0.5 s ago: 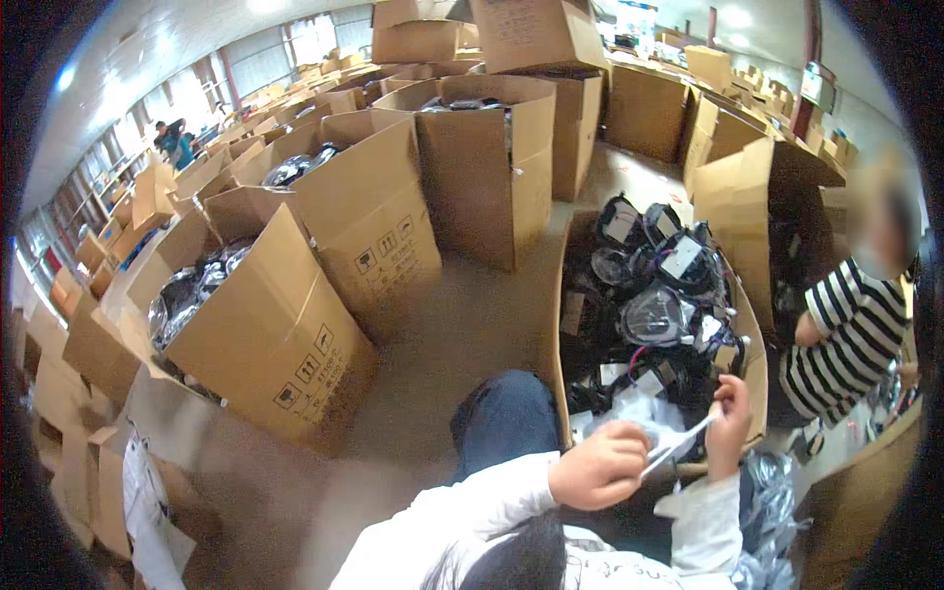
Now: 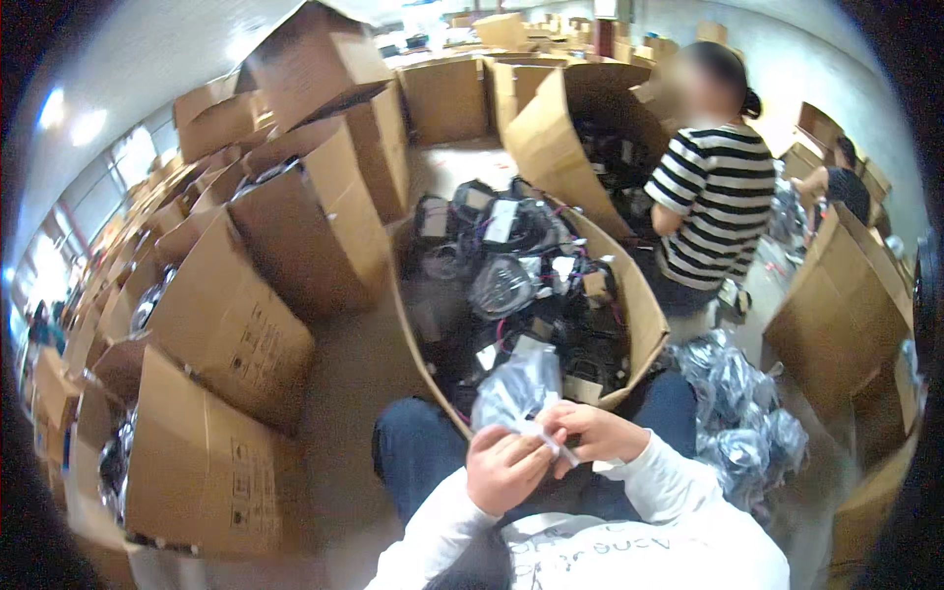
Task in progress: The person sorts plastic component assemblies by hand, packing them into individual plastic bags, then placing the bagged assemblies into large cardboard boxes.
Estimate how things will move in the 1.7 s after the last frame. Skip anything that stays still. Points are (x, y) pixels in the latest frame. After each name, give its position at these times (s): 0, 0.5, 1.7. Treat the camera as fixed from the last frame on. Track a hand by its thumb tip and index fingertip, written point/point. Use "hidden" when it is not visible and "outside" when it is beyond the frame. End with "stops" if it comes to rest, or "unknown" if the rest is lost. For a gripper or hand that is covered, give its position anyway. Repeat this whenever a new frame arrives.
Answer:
plastic assembly in clear bag: (518, 392) (549, 392) hidden
left hand: (545, 465)/(555, 449) (599, 509)/(577, 507) unknown
right hand: (556, 474)/(549, 453) (611, 377)/(606, 374) (671, 355)/(669, 350)

